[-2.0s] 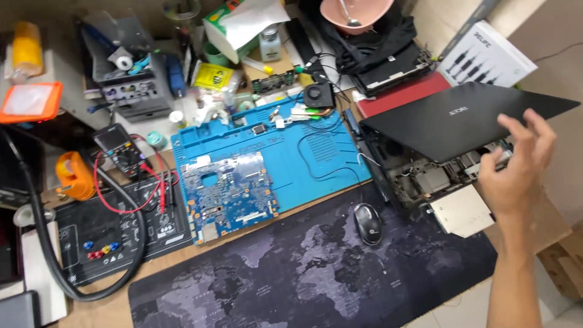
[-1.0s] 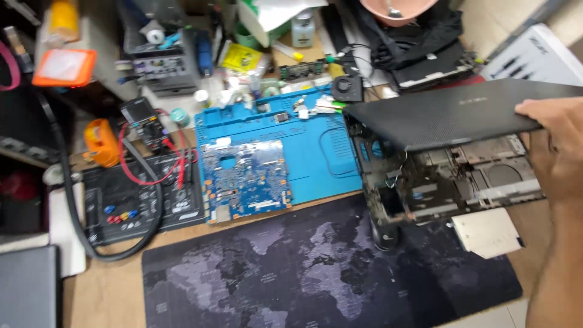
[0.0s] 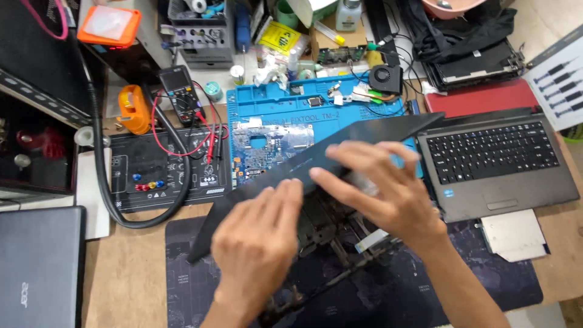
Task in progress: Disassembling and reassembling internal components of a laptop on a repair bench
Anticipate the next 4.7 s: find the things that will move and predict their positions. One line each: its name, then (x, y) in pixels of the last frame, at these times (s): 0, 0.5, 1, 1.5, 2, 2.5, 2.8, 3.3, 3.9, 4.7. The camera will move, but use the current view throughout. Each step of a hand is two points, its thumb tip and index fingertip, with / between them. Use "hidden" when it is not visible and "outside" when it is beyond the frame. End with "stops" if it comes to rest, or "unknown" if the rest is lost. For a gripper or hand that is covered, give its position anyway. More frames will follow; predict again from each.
black laptop chassis with screen lid: (319, 205) (296, 163) (246, 144) (248, 208) (172, 249) outside outside outside outside (140, 198)
left hand: (291, 196)/(296, 181) (210, 149)/(209, 137) (142, 151)/(134, 150) (164, 208)/(180, 191) (91, 261)/(113, 245) outside outside outside outside (100, 223)/(110, 209)
right hand: (336, 175)/(316, 172) (429, 218)/(431, 208) (392, 216)/(421, 199) (403, 191)/(363, 174) (312, 196)/(303, 191) (155, 245)/(150, 217) (103, 244)/(98, 223) (88, 207)/(78, 196) (89, 204)/(83, 193) (316, 164)/(326, 149)

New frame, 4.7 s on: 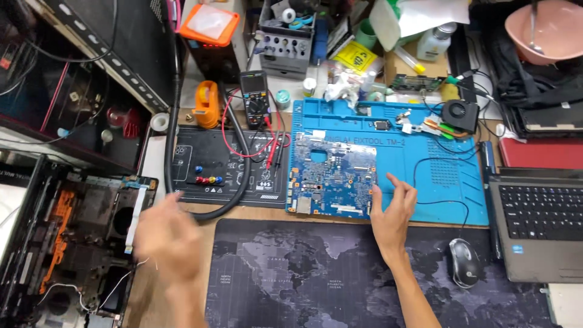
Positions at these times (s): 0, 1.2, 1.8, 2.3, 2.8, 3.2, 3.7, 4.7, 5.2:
gray laptop palmrest with keyboard: (539, 223) (539, 223) outside outside (550, 214) (409, 197) (331, 190) (230, 208) (218, 206)
left hand: (169, 209)/(179, 196) (328, 192)/(316, 168) (528, 229)/(497, 207) (516, 220)/(479, 205) (454, 179)/(456, 194) (308, 174)/(301, 166) (238, 205)/(245, 196) (202, 237)/(187, 225) (270, 222)/(266, 208)
right hand: (375, 189)/(387, 176) (454, 200)/(452, 183) outside outside outside (491, 201)/(487, 197) (390, 243)/(392, 215) (277, 193)/(279, 168) (269, 191)/(274, 170)

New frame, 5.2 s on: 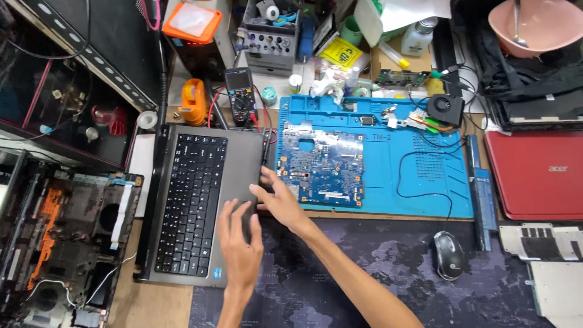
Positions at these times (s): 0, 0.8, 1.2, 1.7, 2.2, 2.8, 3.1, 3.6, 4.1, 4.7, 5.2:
blue laptop motherboard: (322, 167) (322, 167) (322, 167) (322, 167) (322, 167) (324, 165) (334, 168) (337, 175) (336, 176) (337, 184) (324, 189)
left hand: (253, 217)/(250, 204) (299, 182)/(296, 169) (297, 182)/(291, 167) (297, 183)/(291, 167) (298, 184)/(292, 167) (300, 182)/(293, 166) (304, 185)/(299, 168) (298, 179)/(297, 166) (304, 169)/(304, 156) (288, 177)/(274, 154) (285, 181)/(280, 176)
right hand: (253, 186)/(260, 167) (381, 175)/(393, 155) (372, 179)/(390, 157) (367, 181)/(391, 157) (535, 199)/(536, 196) (354, 183)/(363, 163) (372, 180)/(377, 164) (378, 180)/(379, 172) (377, 181)/(376, 172) (385, 196)/(393, 176) (421, 208)/(430, 186)

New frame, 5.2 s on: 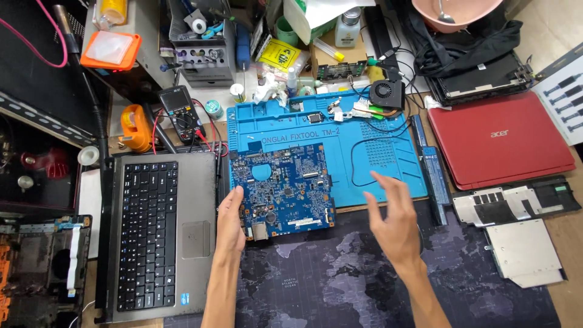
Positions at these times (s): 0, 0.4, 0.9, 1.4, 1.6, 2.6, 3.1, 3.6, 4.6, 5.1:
black laptop chassis with screen lid: (38, 273) (38, 273) (38, 273) (38, 273) (38, 273) (38, 273) (38, 273) (38, 273) (2, 315) outside
gray laptop palmrest with keyboard: (159, 235) (159, 235) (159, 235) (159, 235) (159, 235) (159, 235) (164, 233) (163, 234) (148, 239) (160, 249)
blue laptop motherboard: (282, 191) (292, 190) (288, 187) (279, 186) (288, 182) (306, 168) stops
black wired mouse: (409, 236) (411, 236) (422, 235) stops
left hand: (239, 191)/(237, 186) (250, 186)/(244, 183) (245, 184)/(242, 181) (236, 185)/(243, 186) (239, 183)/(243, 187) (181, 193)/(180, 183) (130, 221)/(114, 215) (125, 225)/(117, 216) outside outside
right hand: (368, 195)/(371, 172) (396, 237)/(419, 220) (355, 221)/(367, 201) (316, 184)/(325, 164) (336, 182)/(335, 166) (290, 199)/(304, 166) (214, 256)/(215, 228) (203, 244)/(204, 229) (191, 242)/(191, 221) (204, 249)/(227, 215)

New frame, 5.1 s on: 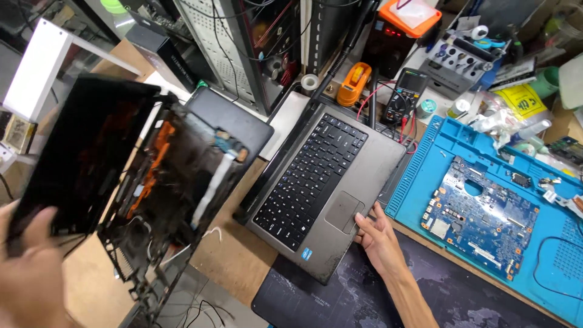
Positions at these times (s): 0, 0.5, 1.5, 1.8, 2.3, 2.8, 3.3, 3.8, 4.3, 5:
black laptop chassis with screen lid: (137, 182) (102, 205) (274, 215) (357, 202) (380, 178) (379, 173) (382, 176) (371, 175) (396, 178) (396, 178)
gray laptop palmrest with keyboard: (323, 190) (237, 185) (203, 158) (203, 158) (203, 158) (203, 158) (203, 158) (203, 158) hidden hidden
left hand: (48, 205)/(29, 206) (0, 256)/(6, 327) (214, 216)/(245, 206) (338, 197)/(370, 192) (362, 164)/(393, 163) (356, 170)/(396, 164) (372, 169)/(399, 166) (481, 259)/(516, 252) outside outside
right hand: (359, 217)/(377, 201) (260, 210)/(274, 189) (396, 231)/(381, 204) (421, 257)/(426, 236) (402, 249)/(435, 223) (392, 254)/(422, 229) (396, 254)/(422, 233) (410, 263)/(436, 240) outside outside

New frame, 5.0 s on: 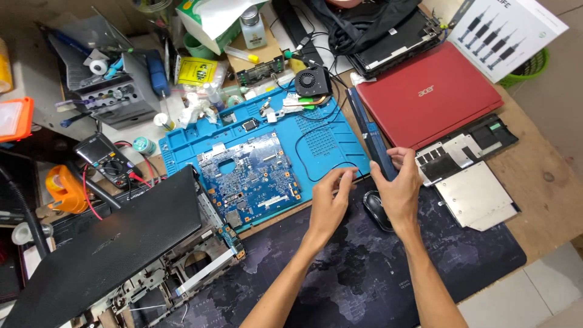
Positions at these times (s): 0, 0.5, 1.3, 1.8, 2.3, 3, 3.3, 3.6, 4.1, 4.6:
long black and blue laptop battery: (372, 137) (358, 180) (361, 191) (363, 196) (360, 202) (339, 196) (326, 195) (308, 197) (259, 205) (246, 215)
silver optical drive: (475, 196) (475, 196) (475, 196) (454, 206) (375, 214) (369, 210) (359, 207) (345, 208) (304, 219) (294, 224)
black and silver laptop cover panel: (465, 149) (465, 149) (465, 149) (465, 149) (465, 149) (454, 154) (470, 168) (385, 169) (321, 161) (311, 165)
left hand: (351, 172)/(359, 167) (369, 171)/(370, 175) (370, 183)/(378, 192) (374, 182)/(377, 181) (390, 209)/(378, 191) (366, 210)/(355, 190) (348, 203)/(323, 180) (329, 199)/(301, 182) (285, 215)/(247, 202) (267, 224)/(241, 205)
right hand: (371, 164)/(389, 152) (428, 174)/(457, 163) (454, 153)/(506, 149) (426, 218)/(469, 168) (359, 258)/(374, 177) (443, 173)/(488, 167) (468, 193)/(473, 179) (387, 210)/(390, 197) (323, 216)/(320, 200) (322, 222)/(325, 207)

